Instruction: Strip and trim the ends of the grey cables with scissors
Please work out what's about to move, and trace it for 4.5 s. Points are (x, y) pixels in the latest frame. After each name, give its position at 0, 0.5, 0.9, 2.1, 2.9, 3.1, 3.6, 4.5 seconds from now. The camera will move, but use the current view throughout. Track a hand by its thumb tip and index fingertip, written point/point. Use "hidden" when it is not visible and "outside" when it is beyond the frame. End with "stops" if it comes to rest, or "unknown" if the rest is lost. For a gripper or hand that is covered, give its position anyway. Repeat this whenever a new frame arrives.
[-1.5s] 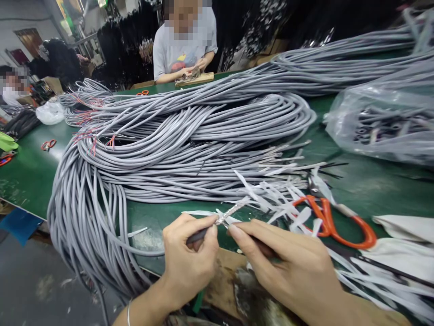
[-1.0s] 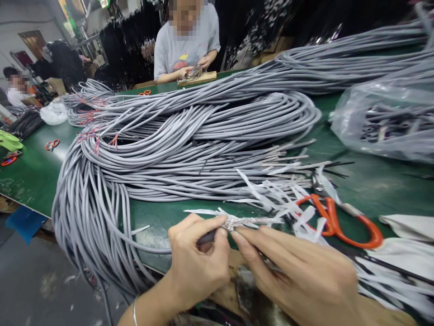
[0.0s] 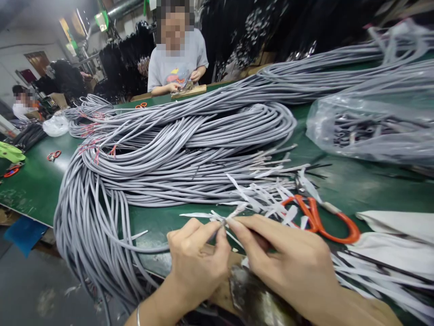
grey cable with stripped end: (214, 230) (193, 220) (195, 228) (197, 227) (208, 233) (203, 236) (211, 236) (209, 232)
thin dark metal pick: (256, 235) (254, 237) (252, 238) hidden (249, 241) (250, 253) (249, 232) (267, 220)
left hand: (214, 226)/(227, 228) (199, 218)/(209, 218) (206, 220)/(211, 218) (202, 219)/(208, 218) (209, 227)/(220, 228) (206, 229)/(220, 232) (211, 232)/(224, 238) (216, 224)/(226, 221)
right hand: (236, 226)/(227, 237) (240, 243)/(240, 254) (233, 223)/(230, 227) (234, 252)/(239, 264) (227, 224)/(226, 235) (226, 230)/(223, 237) (228, 224)/(226, 234) (243, 205)/(242, 225)

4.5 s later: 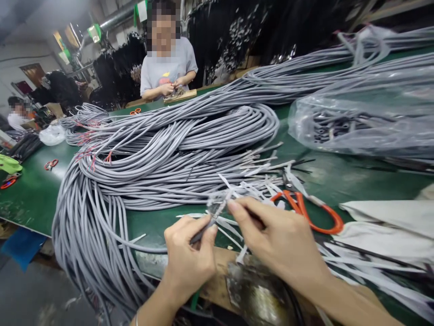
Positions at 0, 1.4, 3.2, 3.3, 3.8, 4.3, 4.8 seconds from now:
grey cable with stripped end: (202, 231) (193, 214) (197, 217) (194, 218) (198, 221) (194, 221) (185, 230)
thin dark metal pick: (252, 216) (248, 236) hidden hidden hidden hidden hidden
left hand: (209, 223)/(218, 220) (190, 212)/(205, 219) (196, 216)/(210, 223) (192, 214)/(209, 222) (198, 219)/(214, 232) (194, 216)/(198, 236) (195, 218)/(207, 226)
right hand: (230, 204)/(232, 222) (230, 219)/(229, 227) unknown

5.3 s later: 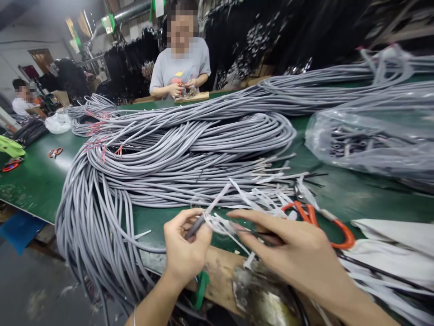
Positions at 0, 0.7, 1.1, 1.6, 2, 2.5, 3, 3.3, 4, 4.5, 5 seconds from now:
grey cable with stripped end: (195, 227) (205, 230) (204, 237) (201, 239) (192, 236) (205, 222) (208, 231) (209, 233) (209, 239) (227, 232) (214, 239)
thin dark metal pick: (259, 236) (260, 250) (274, 275) (268, 260) (268, 271) (276, 226) (258, 232) (256, 233) (267, 232) (274, 231) hidden
left hand: (212, 223)/(211, 215) (214, 220)/(223, 224) (210, 223)/(217, 227) (186, 198)/(188, 215) (149, 191)/(180, 205) (211, 220)/(213, 216) (220, 227)/(224, 220) (223, 230)/(228, 222) (225, 235)/(229, 234) (223, 239)/(247, 240) (226, 238)/(220, 245)
right hand: (238, 218)/(228, 216) (228, 230)/(223, 236) (232, 254)/(224, 261) (230, 245)/(224, 254) (233, 248)/(230, 264) (257, 214)/(258, 216) (242, 222)/(241, 226) (247, 222)/(244, 228) (242, 229)/(251, 243) (243, 218)/(243, 227) (258, 196)/(266, 196)

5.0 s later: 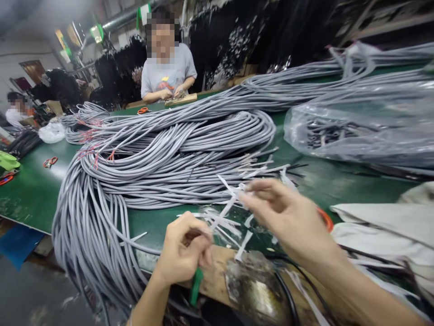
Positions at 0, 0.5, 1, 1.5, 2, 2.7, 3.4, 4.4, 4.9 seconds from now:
grey cable with stripped end: (203, 235) (214, 243) (189, 217) (206, 227) (187, 218) (211, 225) (215, 224) (219, 231) (217, 232)
thin dark metal pick: hidden hidden hidden hidden hidden hidden (266, 216) (277, 200) (265, 217)
left hand: (213, 234)/(209, 241) (215, 244)/(194, 229) (190, 216)/(193, 209) (207, 228)/(204, 214) (196, 215)/(189, 213) (205, 227)/(216, 218) (223, 222)/(221, 226) (226, 235)/(217, 258) (229, 234)/(198, 241)
right hand: (241, 192)/(249, 191) (225, 241)/(197, 205) (228, 196)/(219, 208) (210, 219)/(225, 246) (311, 204)/(298, 241) (227, 214)/(222, 227) (215, 219)/(221, 202) (234, 201)/(243, 189) (223, 218)/(229, 225)

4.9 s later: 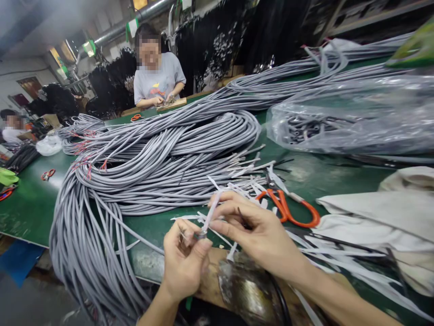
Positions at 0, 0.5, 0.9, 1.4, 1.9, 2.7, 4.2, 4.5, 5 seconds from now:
grey cable with stripped end: (202, 235) (201, 235) (205, 250) (206, 242) (196, 238) (200, 231) (203, 233) (205, 233) (205, 228)
thin dark metal pick: (243, 217) (259, 226) (252, 229) (244, 234) (235, 238) (242, 261) hidden hidden hidden
left hand: (211, 236)/(187, 245) (207, 237)/(186, 244) (223, 246)/(205, 228) (201, 238)/(216, 240) (195, 234)/(203, 238) (199, 226)/(212, 247) (206, 223)/(196, 250) (209, 225)/(206, 246) (209, 224)/(219, 229)
right hand: (206, 220)/(214, 227) (221, 210)/(225, 202) (225, 190)/(233, 198) (248, 192)/(253, 213) (229, 223)/(218, 226) (220, 227)/(209, 229) (213, 221)/(217, 233) (213, 228)/(217, 243) (221, 223)/(229, 240)

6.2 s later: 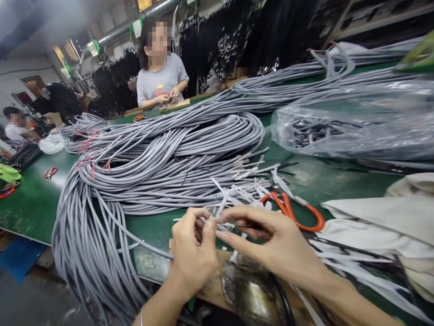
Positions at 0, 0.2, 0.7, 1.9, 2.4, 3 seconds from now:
thin dark metal pick: (254, 226) (250, 231) (257, 234) hidden (253, 203) (251, 212)
left hand: (210, 219)/(212, 224) (213, 215)/(214, 223) (208, 207)/(203, 218) (217, 230)/(193, 248) (216, 231)/(185, 243) (212, 228)/(188, 249)
right hand: (219, 228)/(218, 223) (216, 222)/(218, 230) (231, 215)/(226, 221) unknown

